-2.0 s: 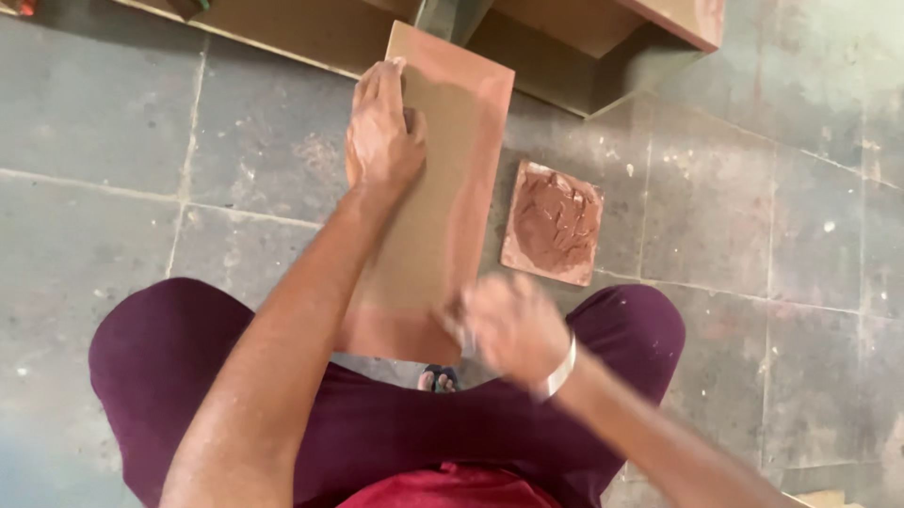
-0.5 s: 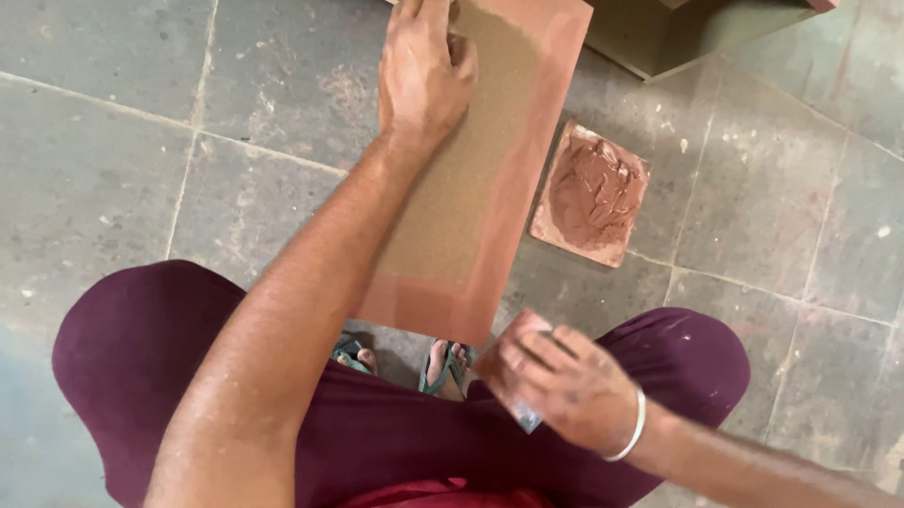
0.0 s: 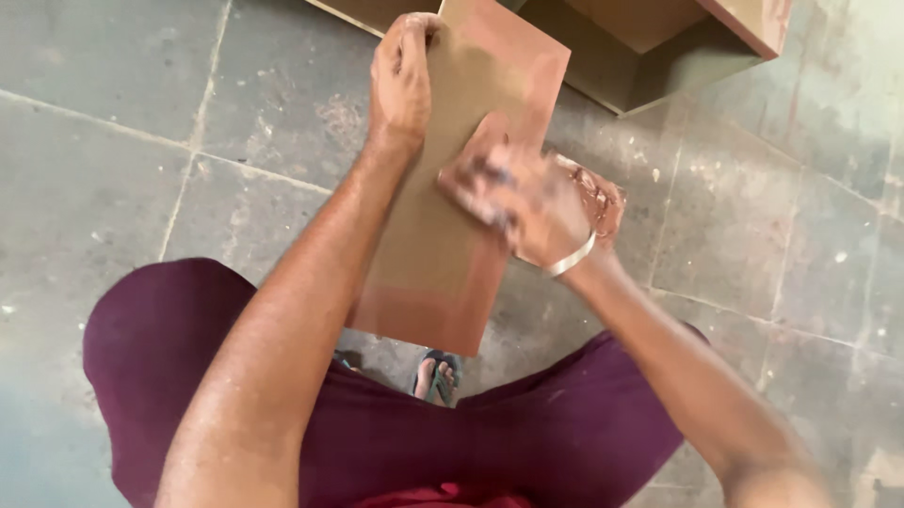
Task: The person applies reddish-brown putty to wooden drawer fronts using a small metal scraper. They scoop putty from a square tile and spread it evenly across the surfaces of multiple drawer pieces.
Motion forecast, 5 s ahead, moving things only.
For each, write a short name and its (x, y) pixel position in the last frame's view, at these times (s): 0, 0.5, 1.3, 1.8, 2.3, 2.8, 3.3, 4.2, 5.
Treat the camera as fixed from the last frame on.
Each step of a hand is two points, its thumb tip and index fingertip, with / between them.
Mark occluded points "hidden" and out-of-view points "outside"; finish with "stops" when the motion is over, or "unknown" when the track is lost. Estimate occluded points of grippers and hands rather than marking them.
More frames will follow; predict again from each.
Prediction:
wooden drawer with putty-coated front: (455, 181) (455, 171) (451, 169) (402, 208) stops
small square metal scraper: (476, 169) (491, 140) (458, 256) (434, 257) (567, 77) (451, 132) (423, 112) (443, 91) (451, 91)
left hand: (418, 19)/(443, 35) outside/(443, 33) (403, 22)/(428, 49) (345, 1)/(398, 22) (489, 124)/(517, 136) (395, 131)/(429, 84) (380, 101)/(408, 77) (419, 94)/(422, 87) (411, 95)/(415, 80)
right hand: (498, 213)/(476, 186) (507, 163)/(501, 149) (496, 257)/(465, 228) (465, 254)/(450, 236) (574, 102)/(567, 89) (559, 147)/(502, 87) (525, 133)/(469, 81) outside outside

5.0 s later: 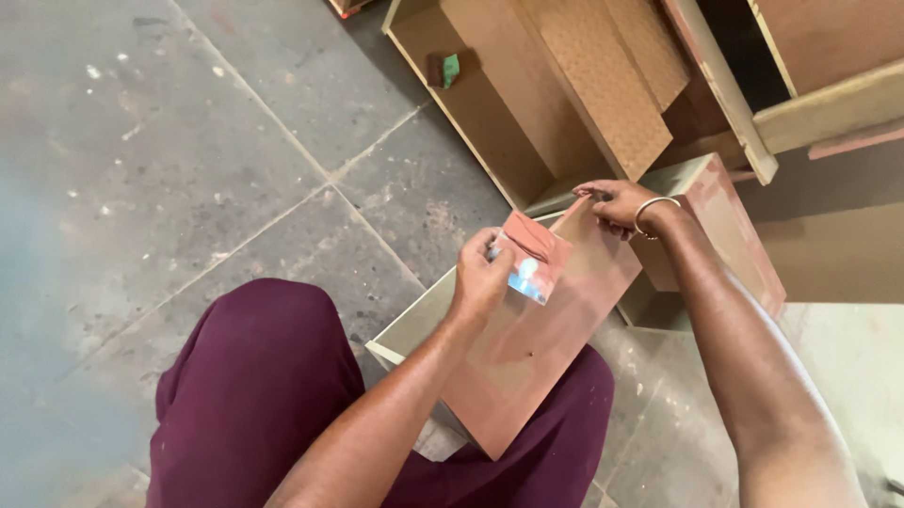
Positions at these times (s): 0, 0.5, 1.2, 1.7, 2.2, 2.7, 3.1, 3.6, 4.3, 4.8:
small square metal scraper: (530, 257) (527, 251) (466, 129) (440, 145) (468, 182) (473, 225) (445, 158) (443, 141) (486, 285) (538, 340)
left hand: (503, 243)/(508, 236) (505, 244)/(513, 233) (420, 136)/(431, 139) (399, 141)/(415, 145) (426, 161)/(444, 159) (444, 187)/(462, 188) (400, 137)/(423, 137) (392, 127)/(414, 128) (465, 233)/(492, 228) (545, 298)/(566, 304)
right hand: (594, 213)/(569, 191) (605, 225)/(574, 189) (539, 292)/(503, 252) (544, 266)/(518, 225) (517, 315)/(488, 274) (537, 294)/(495, 235) (508, 305)/(474, 268) (480, 323)/(456, 296) (537, 304)/(541, 232) (597, 350)/(603, 286)

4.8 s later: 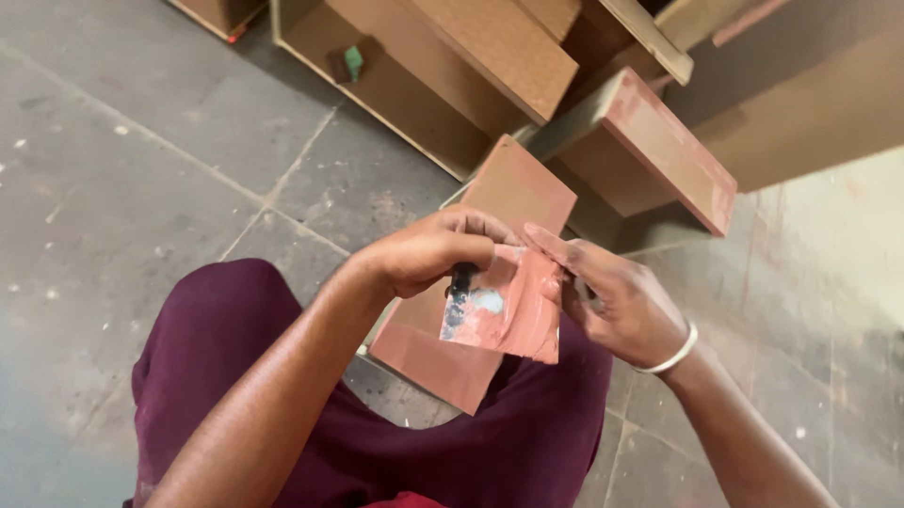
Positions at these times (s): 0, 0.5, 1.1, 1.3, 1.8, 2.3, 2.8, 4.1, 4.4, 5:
wooden drawer with putty-coated front: (473, 275) (473, 275) (473, 275) (473, 275) (473, 275) (473, 275) (473, 256) (466, 204) (466, 206) (441, 213)
small square metal scraper: (503, 301) (625, 290) (646, 303) (649, 344) (656, 359) (649, 293) (655, 313) (568, 271) (563, 281) (548, 296)
left hand: (495, 259)/(520, 257) (630, 252)/(635, 264) (638, 266)/(644, 276) (636, 304)/(644, 314) (636, 316)/(662, 319) (609, 280)/(606, 270) (482, 222)/(482, 235) (548, 232)/(549, 220) (548, 217)/(556, 189) (525, 201)/(536, 172)
right hand: (560, 292)/(543, 229) (634, 371)/(619, 317) (595, 351)/(621, 326) (628, 358)/(687, 312) (685, 374)/(711, 311) (642, 323)/(634, 300) (671, 332)/(663, 319) (567, 283)/(572, 271) (558, 287)/(569, 272) (547, 302)/(559, 282)

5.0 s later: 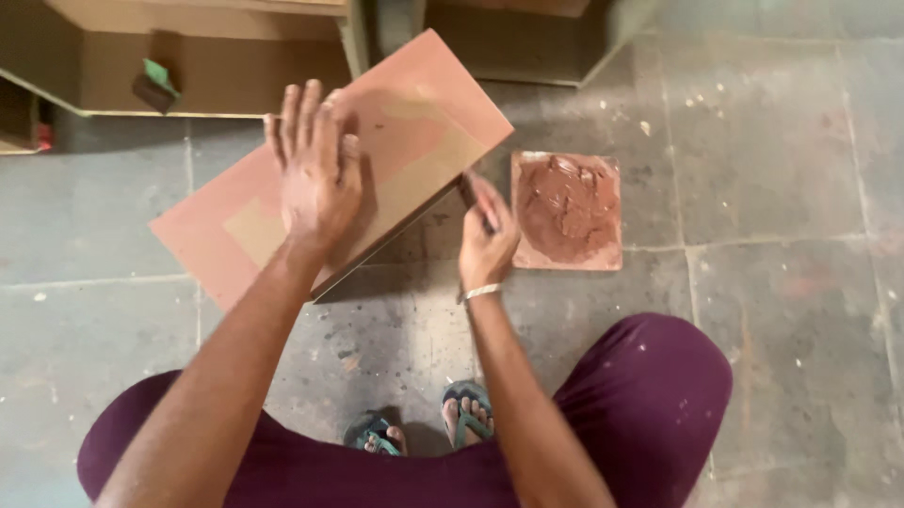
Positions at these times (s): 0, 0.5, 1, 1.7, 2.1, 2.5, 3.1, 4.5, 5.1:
wooden drawer with putty-coated front: (336, 183) (379, 184) (350, 164) stops
small square metal scraper: (477, 202) (351, 339) (309, 336) (107, 340) (132, 349) (98, 353) (170, 327) (149, 313) (313, 317)
left hand: (349, 139)/(335, 94) (376, 165)/(361, 94) (249, 163)/(228, 110) (100, 377)/(101, 371) (118, 389)/(111, 366) (91, 393)/(84, 375) (141, 366)/(145, 339) (93, 350)/(103, 330) (274, 339)/(293, 316)
right hand: (480, 210)/(481, 178) (348, 344)/(342, 307) (322, 337)/(318, 312) (293, 348)/(258, 327) (313, 230)/(289, 214) (377, 128)/(348, 118) (343, 165)/(322, 156) (350, 162)/(333, 154) (352, 179)/(331, 168)

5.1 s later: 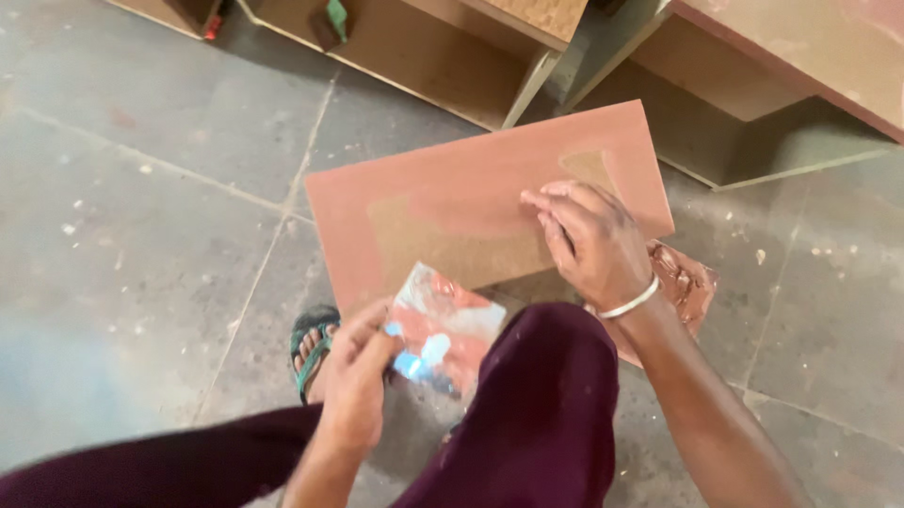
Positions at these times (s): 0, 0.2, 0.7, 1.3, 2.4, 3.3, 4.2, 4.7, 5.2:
small square metal scraper: (442, 329) (448, 352) (464, 350) (339, 262) (203, 307) (251, 310) (234, 298) (335, 287) (543, 228)
left hand: (399, 334)/(422, 319) (401, 351)/(427, 328) (415, 351)/(442, 321) (291, 283)/(308, 255) (169, 334)/(182, 298) (215, 326)/(227, 291) (200, 316)/(213, 288) (292, 292)/(314, 261) (506, 222)/(534, 207)
right hand: (547, 220)/(532, 201) (550, 219)/(535, 196) (535, 227)/(514, 193) (534, 225)/(498, 186) (335, 273)/(277, 258) (292, 285)/(232, 282) (309, 223)/(252, 206) (383, 257)/(306, 249) (672, 190)/(667, 162)

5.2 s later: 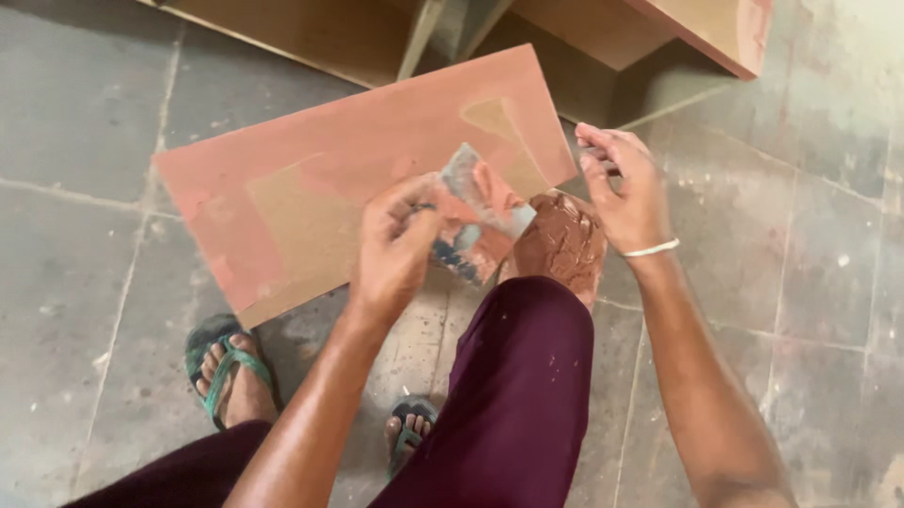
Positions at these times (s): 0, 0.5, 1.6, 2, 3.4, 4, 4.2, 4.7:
wooden drawer with putty-coated front: (374, 181) (374, 181) (374, 181) (374, 181) (380, 183) (625, 113) (646, 107) (643, 98)
small square metal scraper: (476, 214) (531, 201) (510, 201) (510, 201) (687, 217) (680, 322) (642, 325) (577, 276)
left hand: (437, 213)/(464, 193) (495, 202)/(521, 188) (473, 202)/(497, 191) (472, 199)/(496, 184) (409, 253)/(406, 231) (608, 145)/(612, 144) (637, 133)/(640, 134) (542, 196)/(532, 179)
right hand: (585, 161)/(577, 134) (591, 167)/(574, 121) (589, 124)/(562, 86) (585, 129)/(546, 89) (704, 245)/(688, 235) (694, 341)/(679, 327) (656, 336)/(644, 312) (574, 283)/(573, 269)

